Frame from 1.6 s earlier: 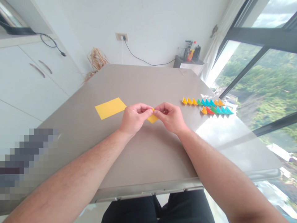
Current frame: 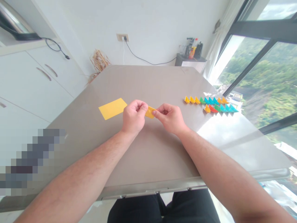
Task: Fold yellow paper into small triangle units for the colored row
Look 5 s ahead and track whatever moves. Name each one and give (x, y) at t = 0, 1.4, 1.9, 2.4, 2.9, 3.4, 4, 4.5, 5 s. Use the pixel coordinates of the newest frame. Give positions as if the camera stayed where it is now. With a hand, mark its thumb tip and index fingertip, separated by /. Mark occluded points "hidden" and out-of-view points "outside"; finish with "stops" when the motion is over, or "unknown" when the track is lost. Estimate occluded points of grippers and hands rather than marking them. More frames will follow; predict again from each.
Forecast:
folded yellow paper: (150, 112) (157, 117) (158, 123) (150, 101) (150, 100) (152, 101) (154, 102) (155, 105) (150, 112)
left hand: (147, 105)/(147, 108) (153, 113)/(152, 115) (155, 123)/(151, 124) (149, 107)/(146, 109) (149, 106)/(146, 108) (151, 106)/(148, 109) (153, 106)/(150, 110) (150, 105)/(151, 104) (151, 105)/(149, 108)
right hand: (152, 112)/(156, 116) (162, 116)/(163, 118) (161, 119)/(164, 121) (154, 110)/(153, 112) (157, 108)/(157, 117) (155, 106)/(157, 110) (157, 105)/(159, 110) (157, 106)/(160, 112) (151, 112)/(156, 118)

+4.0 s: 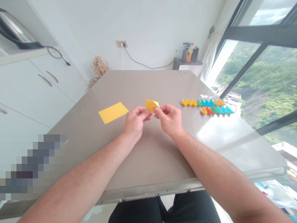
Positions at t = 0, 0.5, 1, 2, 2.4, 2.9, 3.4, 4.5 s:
folded yellow paper: (152, 106) (153, 108) (148, 115) (148, 113) (149, 112) (148, 112) (148, 112) (149, 114)
right hand: (155, 108)/(157, 113) (155, 109)/(158, 115) (149, 115)/(155, 121) (153, 113)/(153, 117) (155, 112)/(154, 113) stops

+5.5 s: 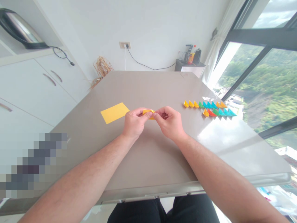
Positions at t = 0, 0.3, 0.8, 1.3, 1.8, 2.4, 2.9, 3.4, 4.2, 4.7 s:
folded yellow paper: (150, 114) (151, 114) (150, 114) (149, 113) (149, 114) (153, 115) (152, 119) (154, 120) (151, 117) (154, 115)
left hand: (153, 112)/(153, 112) (154, 112)/(155, 112) (154, 112)/(155, 113) (153, 111)/(153, 113) (153, 111)/(153, 113) (156, 112)/(156, 115) (154, 113)/(153, 116) (155, 113)/(155, 116) (153, 110)/(152, 111) (154, 118)/(154, 113)

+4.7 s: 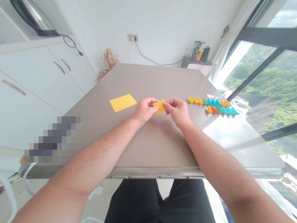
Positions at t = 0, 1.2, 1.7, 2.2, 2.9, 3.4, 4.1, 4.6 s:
folded yellow paper: (160, 107) (162, 103) (163, 103) (163, 102) (162, 101) (162, 101) (159, 99) (159, 99)
left hand: (159, 109)/(160, 105) (161, 103)/(158, 101) (163, 103)/(160, 102) (159, 104)/(159, 100) (156, 104)/(157, 101) (157, 104)/(156, 102) (159, 103)/(153, 95) (161, 104)/(156, 98)
right hand: (164, 104)/(165, 105) (164, 105)/(165, 103) (165, 105)/(164, 103) (169, 107)/(163, 102) (169, 106)/(163, 102) (168, 106)/(166, 104) (163, 103)/(164, 104) (163, 104)/(164, 106)

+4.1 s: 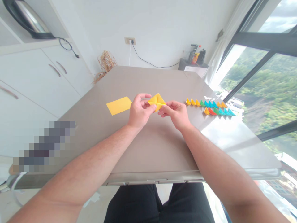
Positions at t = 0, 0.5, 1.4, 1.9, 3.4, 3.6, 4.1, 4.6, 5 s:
folded yellow paper: (157, 102) (156, 102) (161, 104) (163, 105) (160, 106) (158, 107) (154, 105) (154, 102) (159, 107)
left hand: (157, 106)/(150, 98) (159, 107)/(153, 101) (164, 110)/(158, 103) (164, 109)/(158, 105) (158, 108)/(156, 110) (157, 108)/(153, 111) (157, 109)/(153, 110) (152, 105)/(152, 111) (155, 106)/(154, 102)
right hand: (161, 106)/(161, 107) (161, 107)/(162, 109) (161, 108)/(163, 111) (161, 108)/(162, 111) (159, 109)/(162, 114) (157, 110)/(159, 114) (158, 111)/(159, 114) (158, 105)/(158, 107) (160, 110)/(159, 111)

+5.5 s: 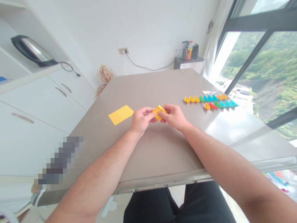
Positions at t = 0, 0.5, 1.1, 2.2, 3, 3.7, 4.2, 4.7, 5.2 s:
left hand: (158, 113)/(156, 112) (154, 111)/(152, 109) (152, 112)/(151, 109) (158, 112)/(155, 108) (158, 112)/(156, 113) (157, 111)/(155, 113) (154, 109)/(152, 111) stops
right hand: (159, 114)/(160, 114) (159, 114)/(154, 109) (161, 113)/(156, 111) (157, 112)/(158, 113) stops

